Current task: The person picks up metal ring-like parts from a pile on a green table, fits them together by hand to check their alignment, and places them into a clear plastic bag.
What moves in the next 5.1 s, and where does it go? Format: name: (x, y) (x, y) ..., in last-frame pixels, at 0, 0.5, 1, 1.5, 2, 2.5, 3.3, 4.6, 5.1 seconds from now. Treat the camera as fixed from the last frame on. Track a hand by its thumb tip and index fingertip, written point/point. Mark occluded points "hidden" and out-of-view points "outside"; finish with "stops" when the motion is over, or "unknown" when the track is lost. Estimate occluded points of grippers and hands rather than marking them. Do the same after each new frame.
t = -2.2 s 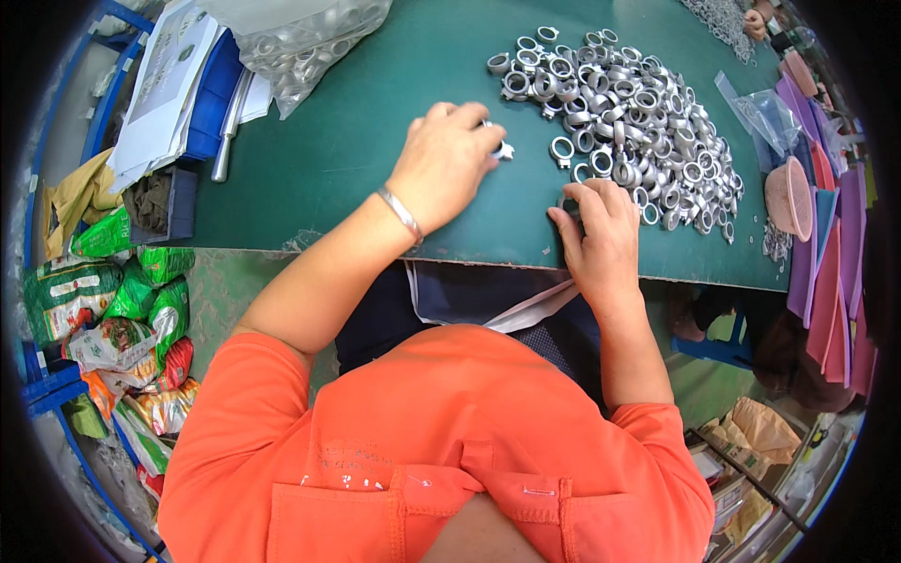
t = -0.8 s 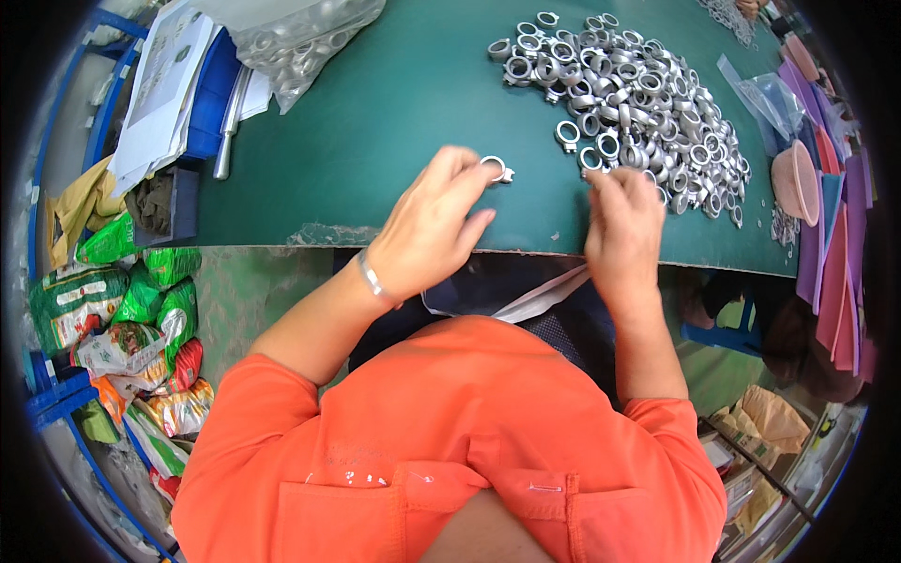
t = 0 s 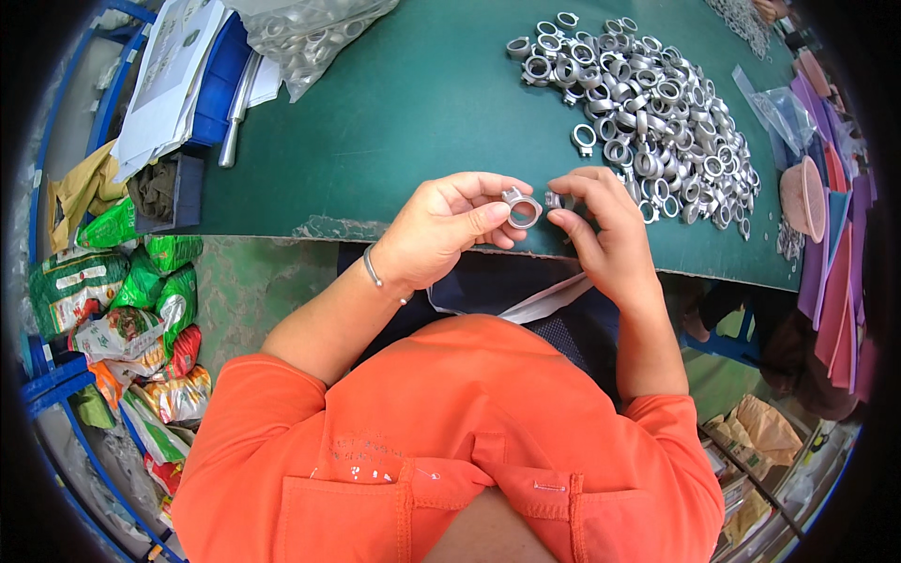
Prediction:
silver metal ring clamp: (522, 211) (524, 216) (500, 280) (520, 276) hidden hidden hidden hidden hidden
silver metal ring clamp: (555, 201) (548, 224) (525, 271) (555, 289) hidden hidden hidden hidden hidden
silver metal ring clamp: (583, 137) (583, 137) (583, 137) (583, 137) (569, 153) (566, 198) (571, 220) (546, 207) hidden
silver metal ring clamp: hidden hidden hidden hidden hidden hidden (494, 192) (484, 246) hidden
left hand: (506, 206)/(523, 189) (503, 207)/(520, 190) (495, 296)/(504, 277) (507, 288)/(511, 265) (528, 198)/(528, 166) (553, 115)/(555, 56) (486, 201)/(492, 177) (483, 268)/(476, 225) (473, 291)/(474, 273)
right hand: (562, 214)/(554, 187) (572, 218)/(543, 200) (534, 284)/(523, 256) (511, 302)/(521, 261) (555, 174)/(572, 166) (557, 218)/(571, 212) (584, 232)/(572, 207) (550, 217)/(550, 189) (512, 281)/(516, 269)

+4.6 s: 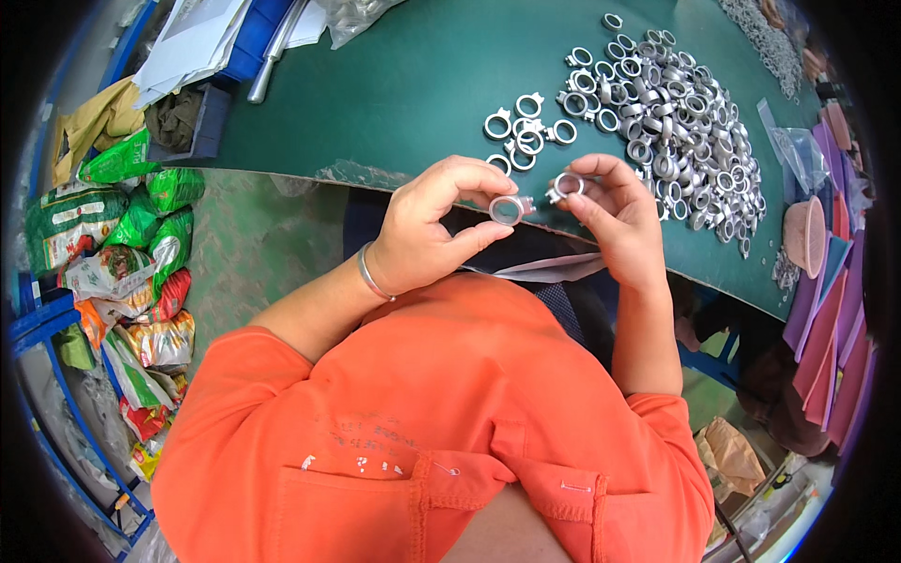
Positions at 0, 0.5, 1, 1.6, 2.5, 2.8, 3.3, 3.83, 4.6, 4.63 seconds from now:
silver metal ring clamp: (497, 165) (497, 165) (496, 179) (519, 187) hidden hidden hidden hidden hidden hidden
silver metal ring clamp: (529, 142) (529, 142) (539, 167) (540, 191) hidden hidden hidden hidden hidden hidden
silver metal ring clamp: (497, 127) (497, 127) (497, 127) (497, 127) (497, 127) (497, 127) (491, 142) (471, 6) hidden hidden
silver metal ring clamp: (521, 156) (521, 156) (521, 156) (521, 156) (521, 156) (521, 156) (528, 162) (492, 146) stops
silver metal ring clamp: (524, 129) (524, 129) (524, 129) (524, 129) (524, 129) (524, 129) (524, 129) (526, 132) (547, 174) (546, 175)
left hand: (502, 232)/(504, 188) (485, 254)/(491, 237) (505, 193)/(508, 164) (506, 186)/(515, 184) (484, 250)/(487, 237) (510, 144)/(491, 99) (490, 150)/(490, 127) (447, 12)/outside (495, 163)/(491, 118) (496, 165)/(493, 124)
right hand: (569, 196)/(572, 170) (524, 250)/(530, 240) (531, 185)/(542, 174) (539, 211)/(544, 168) (531, 247)/(522, 221) (515, 185)/(535, 149) (518, 182)/(552, 152) (516, 159)/(527, 146) (551, 192)/(571, 164) (551, 192)/(570, 163)

